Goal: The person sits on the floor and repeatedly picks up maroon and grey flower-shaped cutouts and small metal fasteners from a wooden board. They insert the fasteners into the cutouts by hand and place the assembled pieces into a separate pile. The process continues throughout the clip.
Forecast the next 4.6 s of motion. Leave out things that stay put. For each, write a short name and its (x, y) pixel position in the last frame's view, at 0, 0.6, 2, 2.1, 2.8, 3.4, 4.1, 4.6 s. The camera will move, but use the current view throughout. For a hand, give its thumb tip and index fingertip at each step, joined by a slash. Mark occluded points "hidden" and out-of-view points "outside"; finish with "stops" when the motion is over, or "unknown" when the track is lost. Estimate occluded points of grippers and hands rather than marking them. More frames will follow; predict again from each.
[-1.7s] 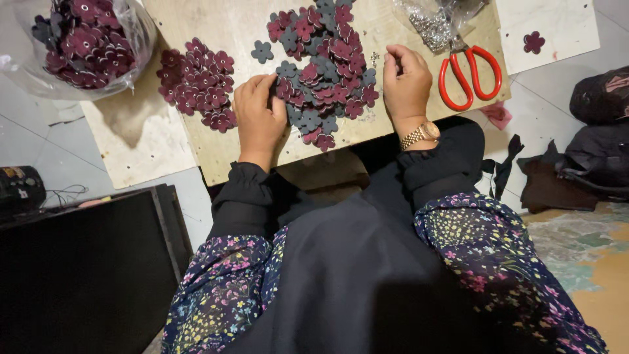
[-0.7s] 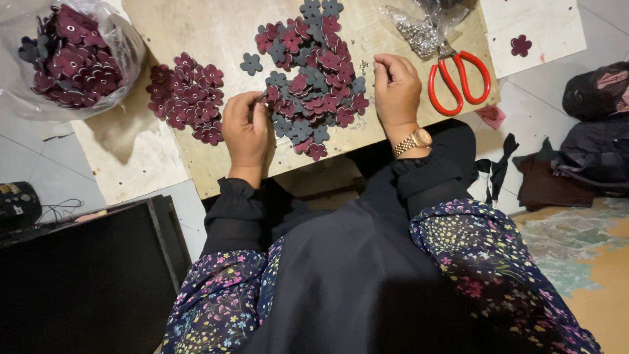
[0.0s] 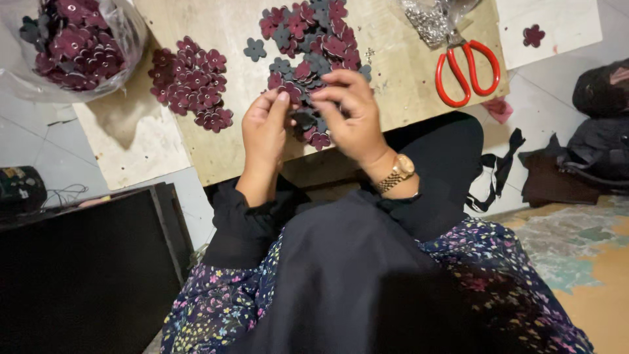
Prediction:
maroon flower cutout: (289, 93) (302, 110) hidden hidden hidden hidden hidden hidden
left hand: (282, 99)/(288, 95) (300, 115)/(308, 112) (213, 116)/(193, 103) (219, 111)/(190, 98) (287, 93)/(286, 81) (283, 90)/(281, 79) (282, 90)/(277, 80) (286, 98)/(284, 93)
right hand: (322, 104)/(322, 98) (312, 117)/(313, 109) (372, 68)/(378, 67) (374, 68)/(379, 67) (389, 57)/(394, 58) (395, 60)/(397, 55) (391, 61)/(392, 57) (353, 99)/(355, 94)

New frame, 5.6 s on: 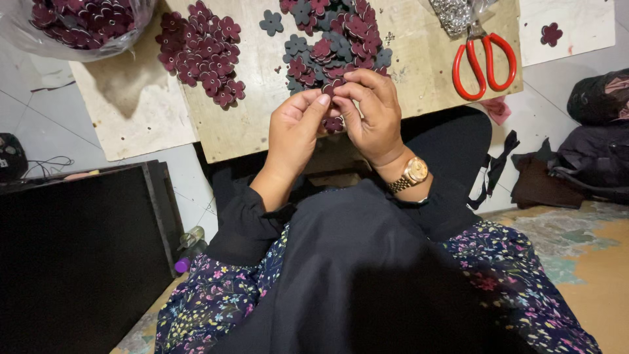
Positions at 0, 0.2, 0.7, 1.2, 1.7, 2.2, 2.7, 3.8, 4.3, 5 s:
maroon flower cutout: (332, 90) (331, 92) (337, 91) (275, 87) hidden hidden hidden hidden hidden hidden
maroon flower cutout: hidden hidden hidden hidden hidden (287, 63) (288, 63) (265, 64) (305, 78) (315, 91)
left hand: (322, 98)/(331, 95) (321, 101)/(328, 95) (330, 103)/(334, 95) (270, 94)/(268, 87) (216, 95)/(194, 83) (292, 77)/(283, 56) (291, 72)/(285, 55) (264, 70)/(256, 54) (296, 84)/(300, 75) (306, 96)/(315, 91)
right hand: (338, 97)/(341, 89) (339, 97)/(342, 90) (342, 98)/(350, 86) (346, 97)/(347, 86) (382, 44)/(388, 34) (382, 40)/(387, 41) (388, 43)/(390, 40) (390, 47)/(391, 41) (319, 88)/(325, 82) (322, 102)/(325, 93)

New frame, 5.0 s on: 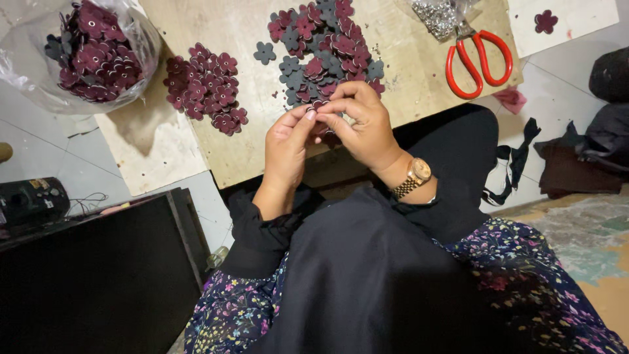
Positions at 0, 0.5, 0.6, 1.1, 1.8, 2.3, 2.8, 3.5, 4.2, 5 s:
maroon flower cutout: (317, 108) (315, 120) (282, 114) hidden hidden hidden hidden hidden hidden hidden
grey and maroon flower cutout: (264, 53) (264, 53) (264, 53) (264, 53) (264, 53) (262, 50) (294, 69) (327, 86) (321, 112) hidden
left hand: (309, 113)/(318, 108) (307, 124)/(309, 115) (278, 119)/(278, 111) (213, 125)/(192, 111) (290, 113)/(286, 96) (272, 59)/(253, 43) (288, 83)/(288, 71) (320, 97)/(319, 83) (312, 122)/(312, 113) (262, 119)/(254, 103)
right hand: (324, 118)/(327, 110) (330, 113)/(326, 108) (345, 99)/(343, 93) (371, 57)/(377, 51) (380, 53)/(383, 50) (385, 51)/(388, 49) (374, 67)/(375, 64) (332, 97)/(333, 87) (323, 117)/(325, 98) (369, 57)/(370, 53)

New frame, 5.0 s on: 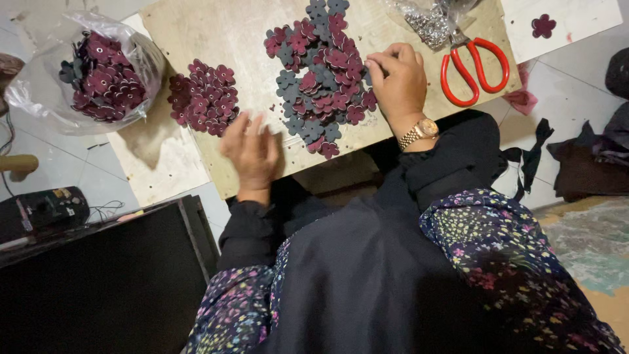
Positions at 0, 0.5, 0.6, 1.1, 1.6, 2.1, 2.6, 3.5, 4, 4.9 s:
maroon flower cutout: hidden (294, 77) (293, 76) (286, 85) (317, 99) (329, 103) (335, 109) hidden hidden hidden
left hand: (267, 129)/(259, 114) (286, 89)/(287, 72) (284, 87)/(285, 72) (279, 98)/(277, 91) (309, 106)/(308, 95) (322, 114)/(322, 104) (327, 120)/(324, 109) (220, 124)/(199, 111) (329, 64)/(321, 59) (312, 68)/(311, 62)
right hand: (370, 64)/(371, 60) (383, 57)/(387, 56) (383, 55)/(388, 54) (406, 46)/(410, 43) (326, 112)/(322, 103) (333, 114)/(334, 108) (335, 111)/(342, 97) (394, 66)/(395, 60) (395, 65)/(399, 64) (381, 59)/(382, 49)

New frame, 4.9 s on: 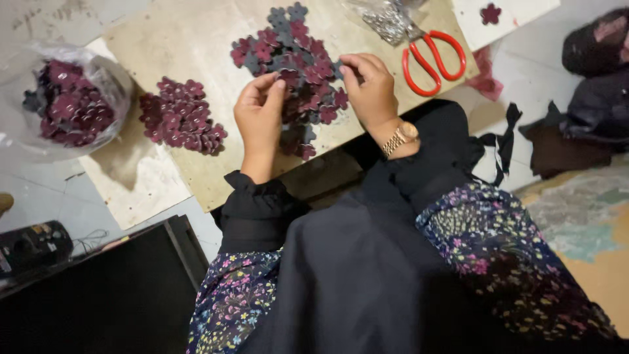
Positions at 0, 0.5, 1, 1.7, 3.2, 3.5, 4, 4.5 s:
maroon flower cutout: (285, 77) (285, 79) (301, 86) (307, 99) hidden hidden hidden hidden
grey and maroon flower cutout: (339, 69) (339, 69) (339, 69) (339, 69) (358, 66) (368, 60) (292, 118) (279, 110)
left hand: (279, 82)/(277, 76) (282, 85)/(279, 81) (296, 94)/(295, 85) (300, 106)/(301, 99) (315, 155)/(265, 109) (317, 131)/(258, 86) (296, 123)/(299, 117) (281, 114)/(282, 102)
right hand: (343, 66)/(343, 58) (320, 73)/(315, 65) (309, 96)/(302, 87) (311, 105)/(307, 89) (357, 69)/(364, 65) (369, 64)/(375, 59) (308, 130)/(304, 121) (358, 71)/(360, 69)

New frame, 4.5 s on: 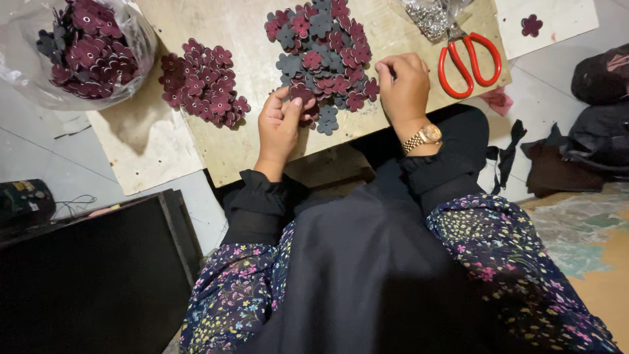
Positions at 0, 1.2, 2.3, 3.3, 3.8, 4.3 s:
right hand: (380, 67)/(382, 66) (308, 96)/(308, 89) (304, 109)/(295, 97) (308, 98)/(309, 84) (315, 100)/(316, 92) (314, 103)/(314, 96)

